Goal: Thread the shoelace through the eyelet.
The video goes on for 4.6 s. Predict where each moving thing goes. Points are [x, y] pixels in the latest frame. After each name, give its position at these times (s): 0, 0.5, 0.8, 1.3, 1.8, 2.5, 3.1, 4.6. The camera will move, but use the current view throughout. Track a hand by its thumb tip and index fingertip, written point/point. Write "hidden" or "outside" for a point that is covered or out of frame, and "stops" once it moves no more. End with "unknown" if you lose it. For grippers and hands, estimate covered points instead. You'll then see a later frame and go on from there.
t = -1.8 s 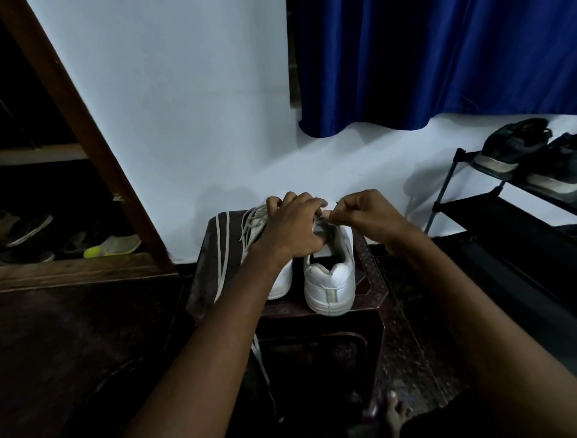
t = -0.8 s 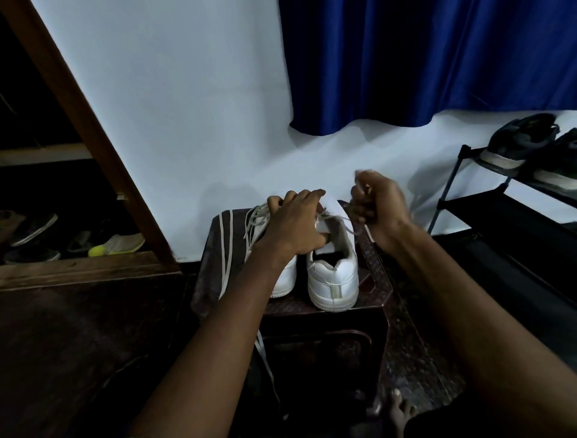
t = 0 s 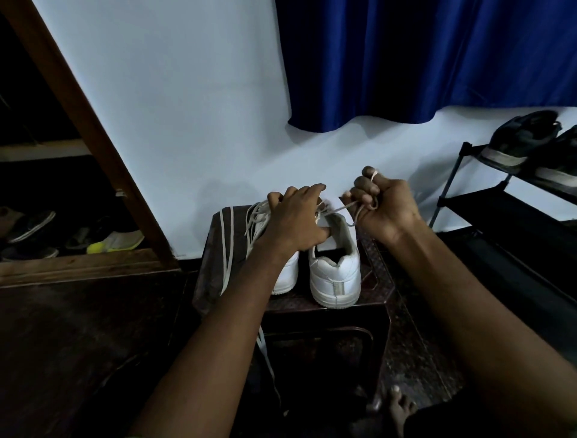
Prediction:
off-white shoelace: [355, 207] [347, 210] [340, 206] [322, 211] [318, 212] [341, 208] [333, 213] [342, 215]
left hand: [330, 227]/[324, 183] [326, 227]/[327, 188] [315, 225]/[323, 192] [315, 214]/[319, 198] [318, 215]/[318, 200] [314, 219]/[315, 202] [315, 217]/[314, 202] [315, 218]/[310, 204]
right hand: [364, 179]/[369, 177] [329, 207]/[342, 215] [336, 212]/[347, 216] [335, 217]/[322, 209] [324, 209]/[324, 221] [341, 170]/[347, 202] [322, 204]/[344, 222] [327, 199]/[338, 207]

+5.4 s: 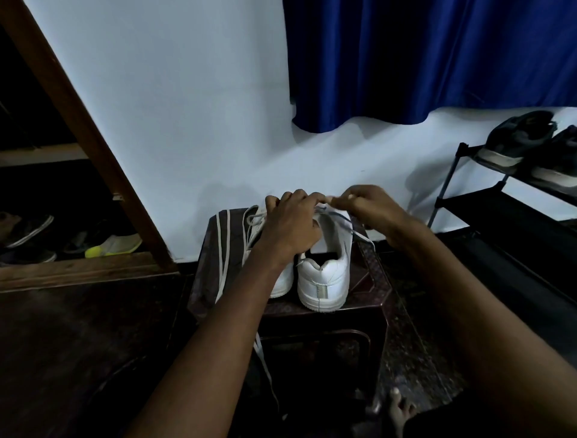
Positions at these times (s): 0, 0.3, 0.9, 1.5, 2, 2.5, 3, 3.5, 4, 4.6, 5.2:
off-white shoelace: [341, 218] [330, 214] [327, 212] [325, 190] [322, 210] [310, 209] [318, 197] [321, 206] [294, 190] [318, 208] [336, 206]
left hand: [309, 219]/[325, 197] [310, 220]/[319, 206] [323, 205]/[326, 216] [313, 165]/[323, 186] [313, 208]/[312, 208] [292, 171]/[297, 175] [318, 193]/[318, 199] [326, 207]/[316, 197] [286, 172]/[296, 177] [319, 209]/[317, 184] [316, 222]/[315, 201]
right hand: [327, 199]/[340, 211] [330, 224]/[337, 224] [329, 216]/[335, 217] [333, 219]/[336, 215] [332, 214]/[336, 216] [332, 216]/[335, 215] [332, 213]/[335, 214] [334, 217]/[334, 215] [329, 214]/[334, 216] [337, 217]/[337, 216] [344, 200]/[344, 203]

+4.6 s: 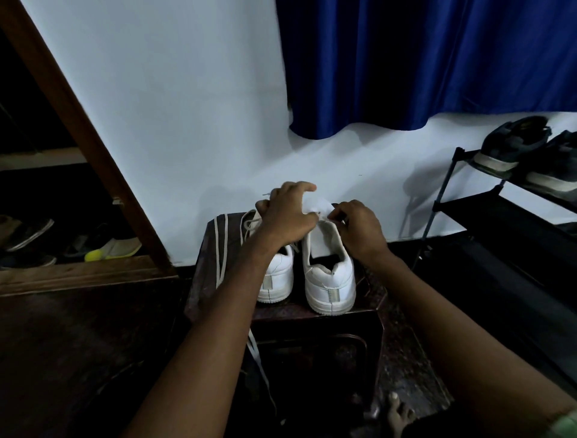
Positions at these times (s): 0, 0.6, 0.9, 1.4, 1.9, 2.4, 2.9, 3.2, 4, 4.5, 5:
off-white shoelace: [314, 213] [332, 211] [337, 209] [340, 220] [360, 216] [378, 223] [354, 188] [380, 186] [332, 191] [370, 214] [334, 195]
left hand: [315, 214]/[313, 189] [312, 226]/[312, 206] [310, 223]/[309, 205] [308, 222]/[307, 202] [309, 222]/[309, 200] [337, 235]/[334, 191] [333, 233]/[290, 185] [336, 226]/[302, 187] [315, 165]/[330, 181] [378, 224]/[377, 234] [322, 173]/[338, 182]
right hand: [334, 222]/[333, 221] [340, 205]/[340, 208] [338, 203]/[336, 212] [339, 224]/[342, 230] [368, 165]/[368, 184] [352, 184]/[364, 194] [362, 184]/[362, 185] [398, 148]/[406, 165] [339, 175]/[327, 211] [388, 136]/[372, 158] [343, 158]/[331, 194]

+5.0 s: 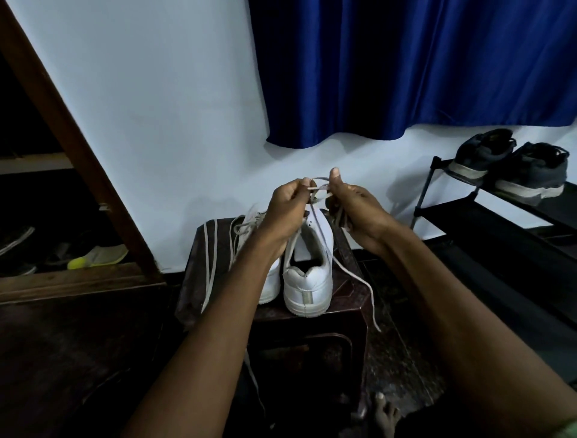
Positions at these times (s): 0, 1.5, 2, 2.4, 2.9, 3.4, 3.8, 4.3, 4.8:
off-white shoelace: [318, 200] [330, 219] [340, 224] [322, 224] [318, 219] [309, 228] [291, 231] [250, 236] [250, 236]
off-white shoelace: [246, 228] [246, 228] [246, 228] [246, 228] [246, 228] [246, 228] [200, 239] [210, 233] [215, 233]
left hand: [308, 180]/[323, 188] [326, 203]/[326, 199] [313, 221]/[308, 220] [302, 216]/[294, 224] [299, 215]/[310, 218] [272, 202]/[288, 201] [222, 219]/[235, 212] [239, 239]/[244, 225] [230, 220]/[235, 239]
right hand: [326, 166]/[317, 200] [322, 175]/[294, 200] [336, 206]/[328, 220] [314, 205]/[308, 219] [316, 218]/[325, 209] [320, 216]/[324, 214] [263, 232]/[247, 230] [251, 232]/[259, 233] [247, 243]/[259, 229]

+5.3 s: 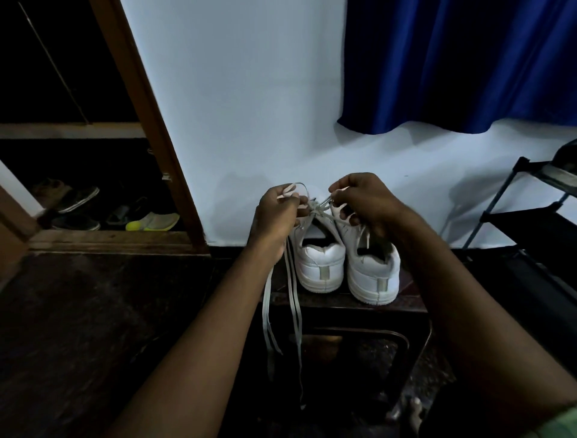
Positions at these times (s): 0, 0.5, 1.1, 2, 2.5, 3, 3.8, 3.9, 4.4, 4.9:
off-white shoelace: [316, 204] [329, 203] [341, 198] [319, 223] [312, 206] [309, 208] [327, 194] [334, 189] [330, 191] [319, 210]
left hand: [295, 195]/[297, 188] [298, 205]/[304, 181] [322, 199]/[322, 203] [315, 205]/[286, 235] [248, 170]/[255, 191] [295, 210]/[290, 203] [322, 207]/[322, 190] [323, 205]/[321, 188] [309, 171]/[312, 183] [258, 192]/[255, 177]
right hand: [337, 199]/[331, 197] [346, 194]/[336, 200] [365, 167]/[345, 193] [327, 229]/[349, 230] [339, 187]/[360, 204] [340, 209]/[345, 217] [333, 181]/[332, 187] [339, 175]/[335, 181] [345, 167]/[349, 180] [385, 169]/[394, 155]

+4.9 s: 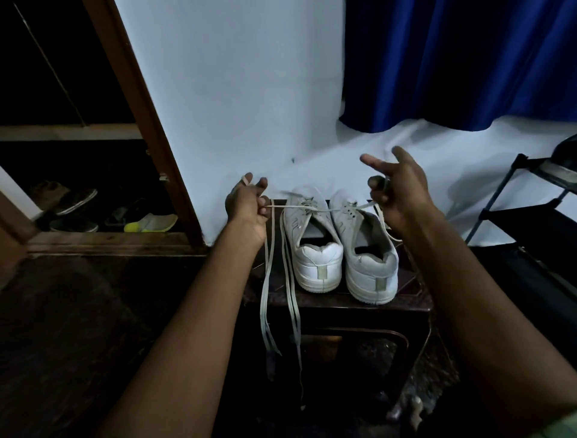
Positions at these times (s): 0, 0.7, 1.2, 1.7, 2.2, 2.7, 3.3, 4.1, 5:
off-white shoelace: [316, 209] [312, 207] [310, 204] [311, 206] [314, 197] [286, 208] [310, 211] [293, 206] [291, 227]
left hand: [255, 191]/[252, 176] [298, 211]/[311, 171] [317, 216]/[320, 194] [312, 199]/[309, 200] [309, 203]/[315, 189] [251, 167]/[216, 168] [308, 213]/[312, 205] [293, 174]/[293, 200] [307, 216]/[308, 208]
right hand: [383, 167]/[392, 153] [312, 213]/[310, 206] [314, 195]/[320, 220] [319, 213]/[316, 215] [320, 197]/[321, 201] [323, 183]/[326, 199] [319, 220]/[317, 216] [363, 146]/[371, 173] [356, 202]/[367, 168]

